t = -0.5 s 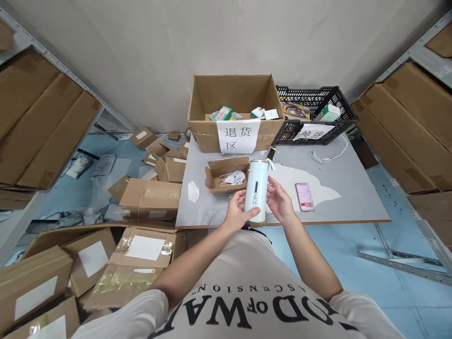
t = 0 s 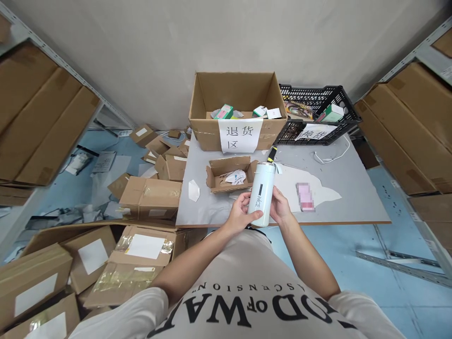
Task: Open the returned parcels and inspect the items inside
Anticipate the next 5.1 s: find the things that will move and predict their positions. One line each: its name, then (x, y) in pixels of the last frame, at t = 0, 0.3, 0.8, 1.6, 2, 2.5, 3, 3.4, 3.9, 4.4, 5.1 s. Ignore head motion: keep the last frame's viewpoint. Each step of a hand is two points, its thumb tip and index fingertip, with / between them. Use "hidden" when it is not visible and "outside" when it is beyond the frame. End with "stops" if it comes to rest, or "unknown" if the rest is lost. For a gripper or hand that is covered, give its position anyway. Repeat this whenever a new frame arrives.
pale blue water bottle: (262, 194) (263, 191) (265, 194) (264, 193) (276, 180) (262, 194) (256, 196) (252, 197) (247, 199) (246, 200) (250, 198)
green and white product box: hidden hidden (249, 195) (249, 195) (252, 204) (254, 205) (255, 205) (254, 205) (247, 203) (248, 204) (251, 201)
left hand: (263, 213)/(255, 196) (264, 216)/(253, 191) (261, 215)/(257, 199) (259, 213)/(257, 188) (246, 208)/(242, 189) (251, 215)/(249, 187) (252, 209)/(252, 191) stops
right hand: (273, 186)/(266, 187) (273, 185)/(271, 182) (281, 179)/(280, 167) (280, 186)/(278, 173) (292, 180)/(292, 166) (273, 194)/(272, 184) (261, 196)/(265, 188) (251, 200)/(257, 192) (247, 200)/(252, 192) (246, 201)/(248, 199) (271, 212)/(265, 197)

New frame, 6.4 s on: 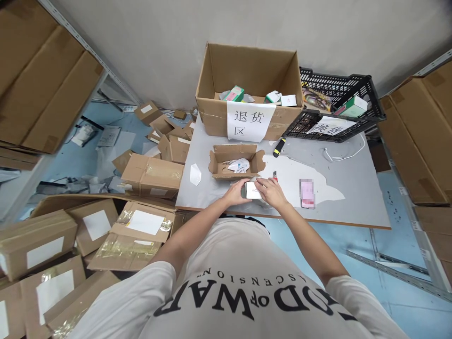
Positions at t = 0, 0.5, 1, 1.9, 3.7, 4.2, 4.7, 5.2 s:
green and white product box: (252, 190) (252, 190) (252, 191) (319, 34) (269, 96) stops
open small cardboard shipping box: (237, 162) (237, 162) (237, 162) (237, 162) (237, 162) (236, 166) (214, 153) (165, 137)
left hand: (251, 202)/(251, 180) (250, 201)/(250, 185) (247, 201)/(252, 186) (227, 190)/(226, 175) (218, 188)/(203, 172) (223, 188)/(219, 175) (197, 174)/(192, 163) (143, 152)/(134, 143)
right hand: (258, 190)/(253, 184) (255, 201)/(255, 190) (255, 201)/(252, 192) (331, 37)/(346, 22) (267, 174)/(266, 162) (248, 187)/(247, 175) (225, 173)/(225, 159) (174, 151)/(177, 132)

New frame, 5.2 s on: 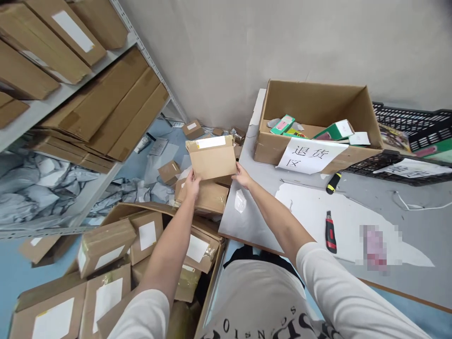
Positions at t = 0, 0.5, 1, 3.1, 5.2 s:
open small cardboard shipping box: (213, 157) (212, 145) stops
taped cardboard parcel with white labels: (121, 314) (121, 314) (121, 314) (129, 332) (156, 304)
left hand: (203, 176)/(195, 166) (203, 195)/(182, 192) (193, 198)/(181, 195) outside outside/(108, 328)

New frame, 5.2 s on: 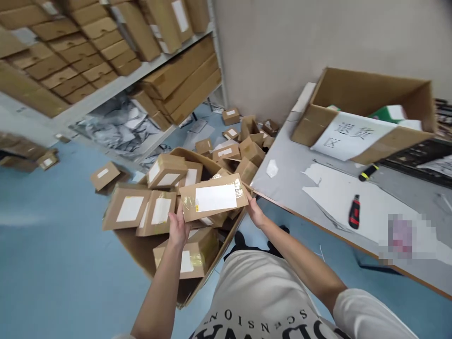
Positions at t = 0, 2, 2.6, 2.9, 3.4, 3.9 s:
taped cardboard parcel with white labels: (214, 197) (326, 191) (329, 193) (324, 191) stops
left hand: (168, 211)/(186, 196) (304, 192)/(301, 183) (313, 181)/(310, 181) (309, 184)/(307, 182) (308, 184)/(303, 181) (302, 197)/(300, 187)
right hand: (254, 197)/(240, 185) (340, 214)/(344, 203) (351, 200)/(342, 202) (345, 198)/(338, 200) (344, 200)/(338, 198) unknown

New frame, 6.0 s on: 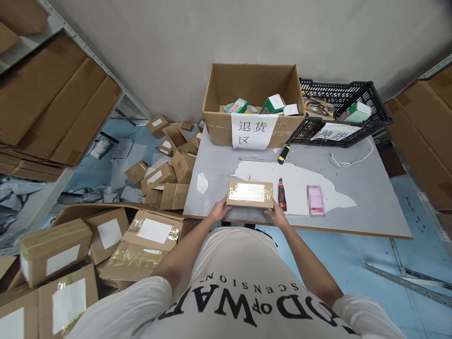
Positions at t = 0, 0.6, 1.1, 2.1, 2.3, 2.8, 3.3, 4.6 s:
red and black utility knife: (282, 195) (282, 195) (282, 195) (282, 195) (282, 195) (282, 195) (282, 195) (249, 186)
left hand: (232, 208)/(232, 198) (231, 199)/(232, 196) (232, 189)/(231, 194) (230, 206)/(231, 195) (233, 206)/(234, 200) (231, 192)/(231, 195) (234, 192)/(233, 188) (244, 211)/(247, 197)
right hand: (265, 211)/(268, 196) (268, 204)/(266, 199) (268, 191)/(268, 198) (267, 211)/(269, 196) (265, 210)/(264, 200) (270, 198)/(267, 195) (271, 190)/(269, 193) (257, 190)/(248, 182)

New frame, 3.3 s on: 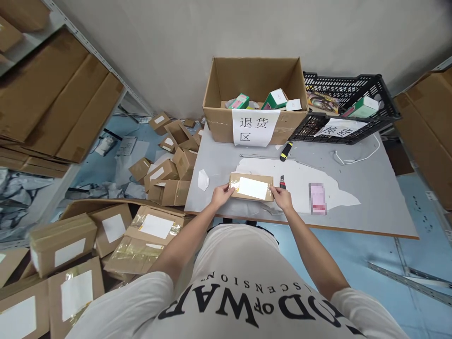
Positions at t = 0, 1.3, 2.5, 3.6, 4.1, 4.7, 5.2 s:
red and black utility knife: (282, 183) (247, 183) (235, 181) (267, 185) (299, 192) (298, 195) (291, 197)
left hand: (234, 189)/(234, 185) (244, 208)/(248, 194) (244, 211)/(246, 194) (246, 211)/(247, 193) (246, 210)/(247, 192) (244, 205)/(245, 190) (246, 202)/(240, 172)
right hand: (271, 188)/(269, 190) (257, 188)/(248, 179) (255, 183)/(242, 182) (284, 185)/(266, 185) (319, 194)/(296, 191) (296, 204)/(296, 195) (288, 204)/(288, 195)

